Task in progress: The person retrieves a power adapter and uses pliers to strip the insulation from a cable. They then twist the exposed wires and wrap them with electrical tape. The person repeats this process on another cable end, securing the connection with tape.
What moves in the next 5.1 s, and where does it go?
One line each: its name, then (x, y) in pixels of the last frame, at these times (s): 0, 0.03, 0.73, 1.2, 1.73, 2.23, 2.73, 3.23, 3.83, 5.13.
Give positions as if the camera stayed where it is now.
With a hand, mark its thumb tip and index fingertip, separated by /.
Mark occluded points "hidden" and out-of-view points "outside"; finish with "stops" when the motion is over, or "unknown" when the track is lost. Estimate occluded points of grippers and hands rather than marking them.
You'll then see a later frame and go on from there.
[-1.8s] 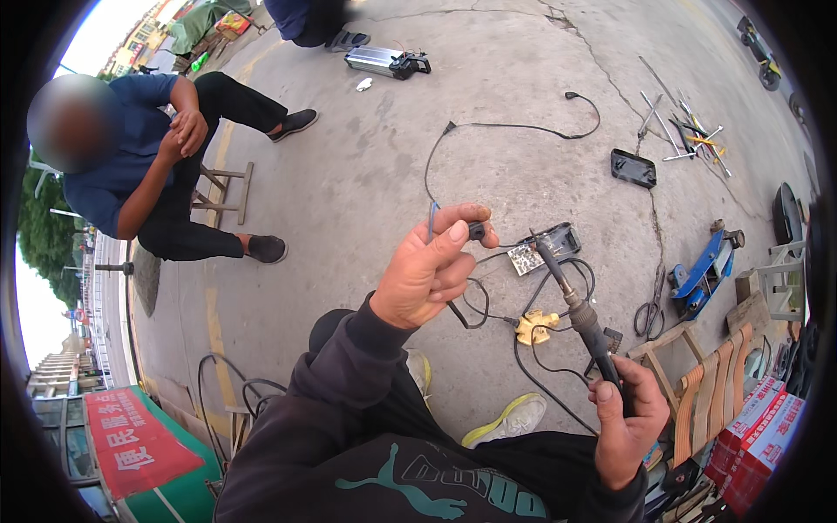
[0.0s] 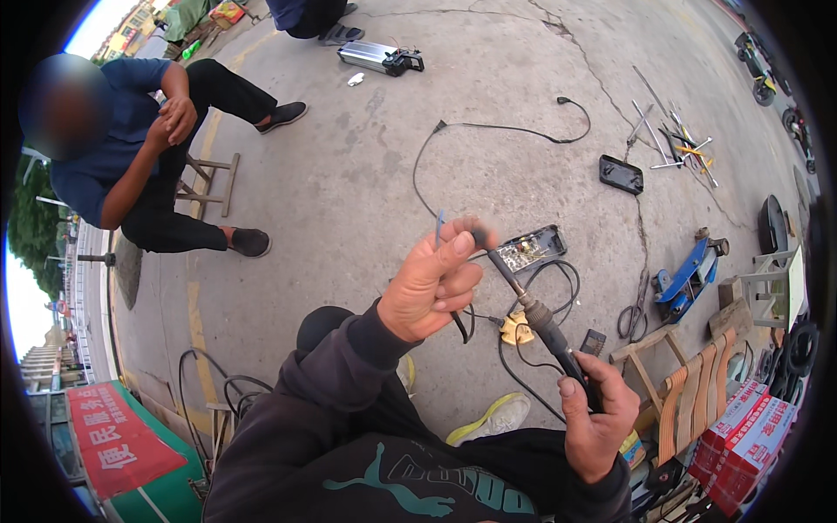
soldering iron: (540, 320) (541, 321) (532, 325) (531, 334) (528, 337) (528, 338) (525, 340) (522, 340) (634, 377) hidden
black cable with blue wire end: (458, 322) (458, 322) (456, 315) (454, 316) (453, 318) (453, 319) (455, 321) (451, 324) (449, 312) (515, 304)
small black rubber cable grommet: (477, 237) (478, 237) (477, 254) (475, 264) (474, 268) (476, 268) (479, 268) (476, 270) (466, 233) (561, 337)
left hand: (460, 234)/(482, 229) (461, 236)/(482, 230) (463, 254)/(479, 249) (467, 271)/(477, 262) (468, 278)/(477, 263) (465, 279)/(478, 262) (468, 276)/(479, 263) (465, 278)/(476, 266) (457, 232)/(468, 230) (553, 351)/(561, 328)
right hand: (563, 386)/(578, 363) (562, 386)/(577, 363) (551, 387)/(566, 365) (551, 389)/(560, 369) (544, 390)/(556, 372) (543, 389)/(554, 372) (543, 395)/(550, 375) (538, 392)/(551, 372) (632, 407)/(627, 403) (557, 357)/(587, 320)

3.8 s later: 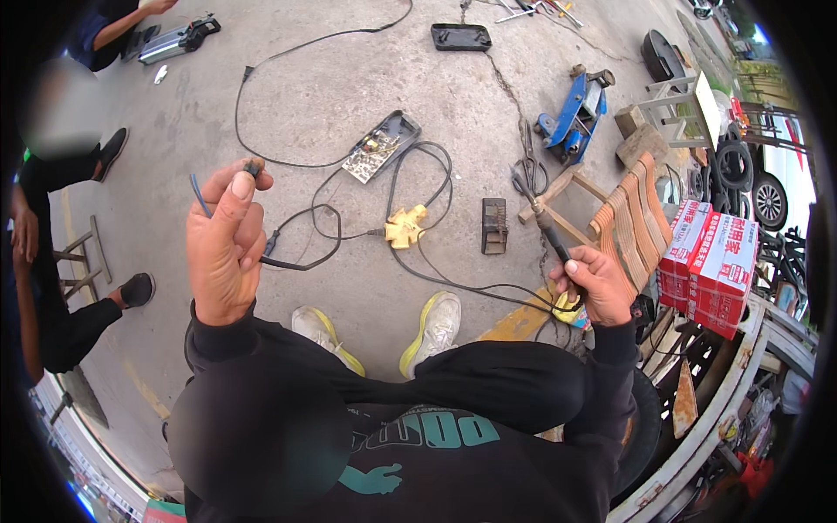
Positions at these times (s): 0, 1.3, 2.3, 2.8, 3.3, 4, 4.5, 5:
black cable with blue wire end: (277, 263) (334, 219) (361, 205) (382, 202) (382, 202) (372, 212) (394, 205) (399, 242)
small black rubber cable grommet: (252, 170) (408, 232) (426, 180) (405, 191) (402, 191) (395, 208) (423, 200) (422, 238)
left hand: (236, 176)/(257, 165) (404, 253)/(405, 220) (337, 201)/(363, 207) (373, 214)/(370, 198) (374, 213)/(374, 197) (369, 220)/(368, 191) (386, 223)/(385, 206) (395, 254)/(400, 241)
right hand: (563, 266)/(556, 263) (419, 256)/(427, 198) (429, 187)/(417, 171) (424, 190)/(393, 180) (420, 193)/(394, 178) (392, 219)/(389, 200) (422, 218)/(422, 190) (427, 249)/(422, 224)

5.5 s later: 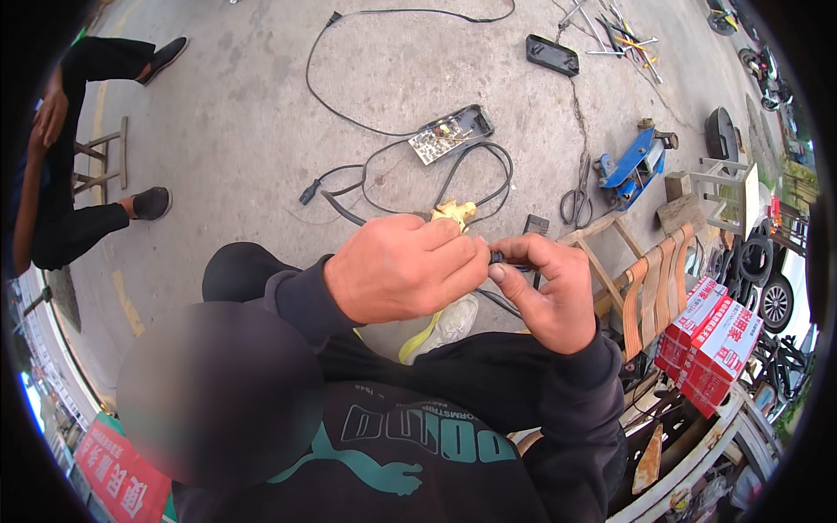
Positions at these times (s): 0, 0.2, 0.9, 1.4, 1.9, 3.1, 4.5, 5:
black cable with blue wire end: (487, 259) (486, 259) (468, 275) (463, 284) (445, 276) (460, 282) (458, 285) (463, 307)
small black rubber cable grommet: (497, 258) (494, 261) (479, 277) (472, 286) (454, 278) (472, 283) (466, 285) (470, 309)
left hand: (448, 265)/(473, 248) (445, 264)/(469, 250) (448, 284)/(460, 268) (426, 292)/(456, 267) (427, 284)/(442, 271) (437, 291)/(452, 274) (438, 294)/(445, 282) (448, 315)/(443, 308)
right hand: (493, 274)/(495, 250) (493, 268)/(479, 262) (476, 290)/(484, 259) (467, 302)/(478, 284) (449, 297)/(461, 283) (465, 311)/(483, 270) (465, 304)/(475, 281) (474, 321)/(475, 296)

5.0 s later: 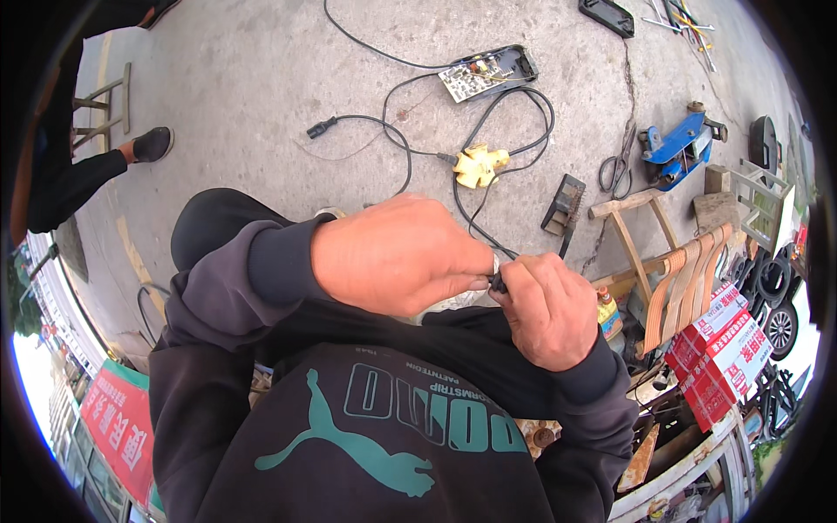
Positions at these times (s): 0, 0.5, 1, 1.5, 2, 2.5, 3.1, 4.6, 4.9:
black cable with blue wire end: (489, 277) (489, 262) (500, 255) (495, 268) (495, 272) (500, 247) (492, 276) (491, 224) (509, 246)
small black rubber cable grommet: (498, 281) (504, 268) (509, 257) (507, 272) (505, 275) (508, 249) hidden (507, 230) (496, 236)
left hand: (471, 286)/(466, 277) (441, 269)/(471, 243) (474, 263)/(484, 250) (480, 273)/(472, 271) (460, 276)/(485, 258) (470, 253)/(485, 238) (489, 292)/(469, 298) (483, 251)/(506, 223) (492, 257)/(511, 232)
right hand: (499, 294)/(506, 266) (497, 257)/(483, 282) (505, 276)/(520, 249) (507, 281)/(521, 253) (497, 289)/(510, 269) (508, 261)/(503, 259) (516, 293)/(515, 265) (521, 260)/(523, 246) (523, 268)/(535, 246)

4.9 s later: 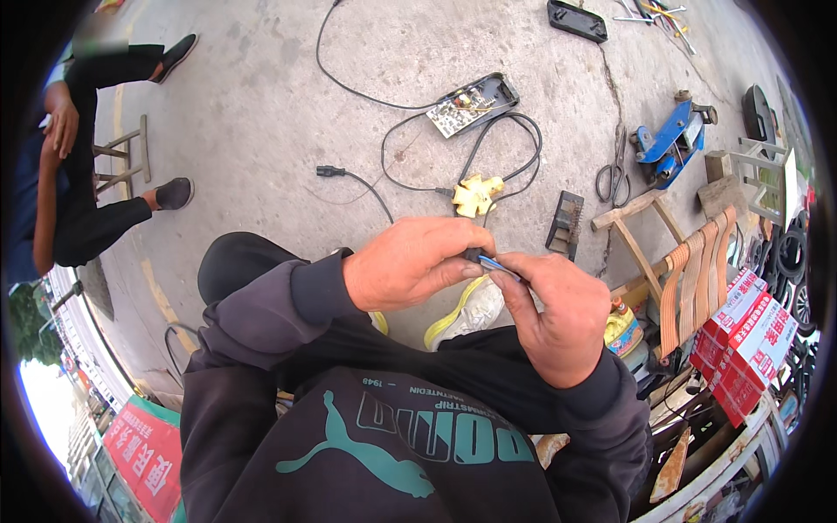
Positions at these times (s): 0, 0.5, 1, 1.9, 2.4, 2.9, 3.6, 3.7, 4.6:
black cable with blue wire end: (487, 263) (457, 269) (489, 280) outside outside outside outside outside (504, 360)
small black rubber cable grommet: (473, 255) hidden hidden hidden hidden hidden hidden hidden (573, 309)
left hand: (474, 275)/(489, 250) (460, 281)/(478, 272) (499, 278)/(535, 236) outside outside outside outside outside (581, 364)/(598, 319)
right hand: (502, 281)/(508, 259) (475, 277)/(461, 257) (514, 312)/(537, 265) unknown

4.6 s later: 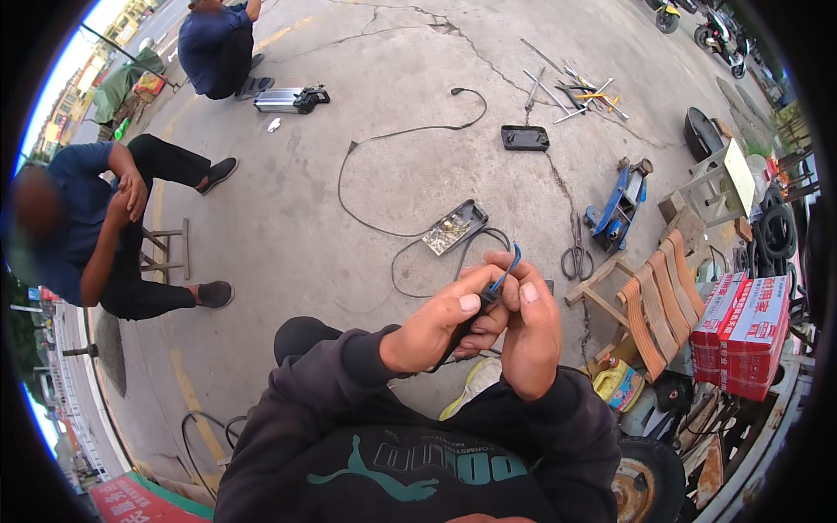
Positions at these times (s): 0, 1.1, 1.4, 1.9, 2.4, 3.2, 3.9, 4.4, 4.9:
black cable with blue wire end: (462, 329) (479, 285) (478, 275) (482, 276) (467, 271) (458, 280) (450, 302) (416, 378) (407, 384)
small black rubber cable grommet: (489, 295) (495, 285) (501, 271) (494, 274) (480, 268) (468, 275) (460, 301) hidden hidden
left hand: (479, 295)/(512, 305) (480, 292)/(486, 273) (479, 285)/(479, 266) (470, 287)/(472, 271) (470, 276)/(470, 282) (460, 283)/(464, 286) (447, 305)/(456, 307) (419, 391)/(416, 385) (419, 406)/(408, 398)
right hand: (529, 284)/(491, 259) (491, 296)/(500, 269) (502, 286)/(502, 260) (494, 287)/(496, 264) (483, 278)/(482, 258) (482, 268)/(479, 250) (470, 292)/(455, 279) (442, 367)/(417, 374) (430, 399)/(408, 399)

